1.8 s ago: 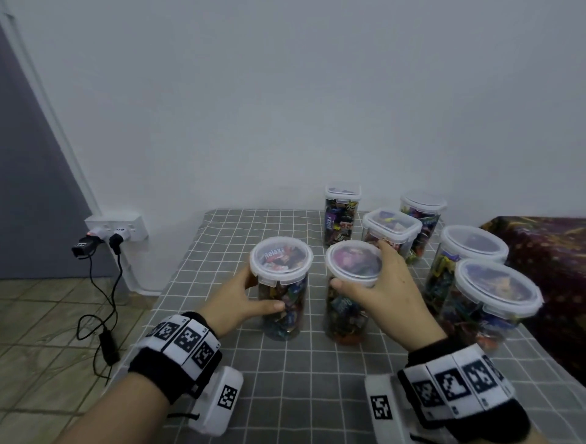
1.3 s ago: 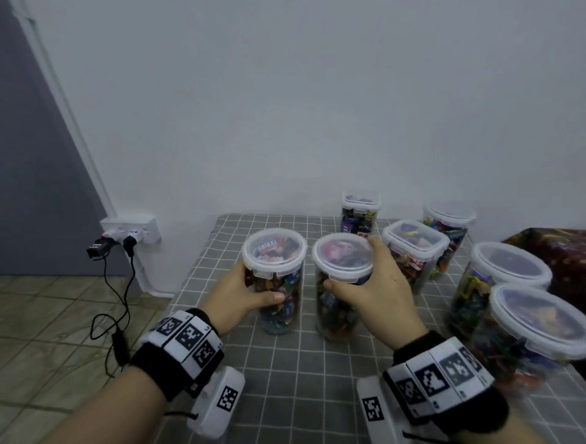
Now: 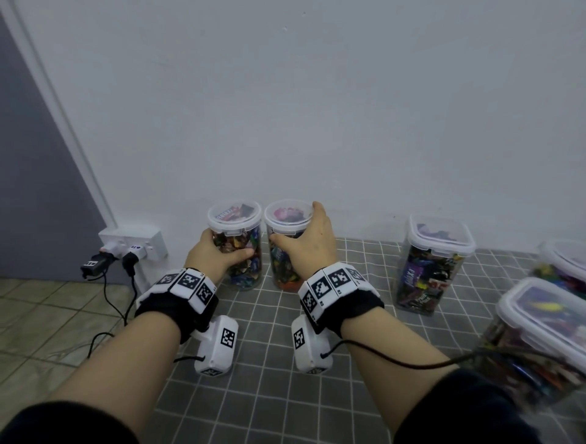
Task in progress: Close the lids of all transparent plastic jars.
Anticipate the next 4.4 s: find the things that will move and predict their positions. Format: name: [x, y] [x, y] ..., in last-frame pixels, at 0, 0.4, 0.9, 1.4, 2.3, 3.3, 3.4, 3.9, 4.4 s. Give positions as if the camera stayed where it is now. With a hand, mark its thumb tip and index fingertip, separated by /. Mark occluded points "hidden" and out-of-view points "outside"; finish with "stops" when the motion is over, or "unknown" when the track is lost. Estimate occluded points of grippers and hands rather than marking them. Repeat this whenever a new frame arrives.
square jar with purple candy: [430, 265] [430, 265] [430, 265] [435, 266] [351, 254] [345, 247] [344, 247] [345, 248] [359, 241]
square jar with red candy: [531, 346] [531, 346] [531, 346] [544, 351] [428, 271] [397, 252] [398, 253] [399, 253] [409, 255]
left hand: [260, 249]/[228, 231] [244, 282]/[222, 282] [360, 291]/[338, 267] [443, 280]/[405, 234] [366, 265]/[337, 236] [335, 262]/[327, 234] [334, 262]/[326, 235] [325, 259]/[322, 234] [328, 270]/[328, 268]
right hand: [273, 232]/[316, 199] [322, 249]/[362, 208] [540, 310]/[582, 269] [516, 338]/outside [405, 269]/[436, 245] [390, 252]/[397, 225] [391, 251]/[395, 225] [396, 251]/[403, 224] [465, 273]/[482, 242]

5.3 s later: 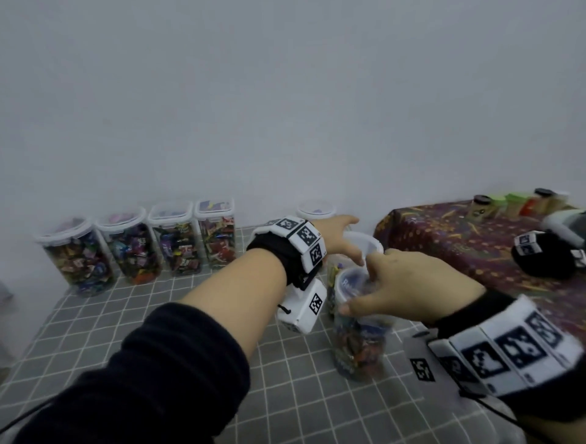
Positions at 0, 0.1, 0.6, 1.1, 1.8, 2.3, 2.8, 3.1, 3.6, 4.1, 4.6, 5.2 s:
round jar with green candy: [316, 211] [316, 211] [316, 211] [316, 211] [302, 232] [254, 215] stops
round jar with yellow candy: [349, 259] [352, 256] [273, 265] [179, 276] [179, 277] [181, 278] [183, 278] [181, 278] [214, 270] [236, 269] [249, 265] [345, 223]
round jar with orange candy: [363, 325] [362, 325] [324, 304] [245, 270] [247, 263] [247, 263] [247, 263] [245, 264] [287, 252] [298, 223] stops
left hand: [364, 262]/[356, 220] [373, 265]/[358, 234] [293, 244]/[276, 213] [187, 251]/[175, 225] [189, 247]/[167, 240] [187, 249]/[153, 248] [187, 248]/[164, 239] [190, 257]/[169, 237] [220, 250]/[212, 221] [244, 246]/[239, 214] [261, 239]/[255, 211] [318, 212]/[306, 191]
right hand: [334, 307]/[333, 271] [329, 308]/[328, 255] [292, 291]/[308, 252] [216, 256]/[233, 226] [289, 215]/[308, 196] [242, 207]/[265, 189] [259, 189]/[267, 190] [234, 240]/[239, 222] [278, 242]/[282, 211] [294, 214]/[299, 196] [293, 208]/[302, 175] [330, 227]/[350, 207]

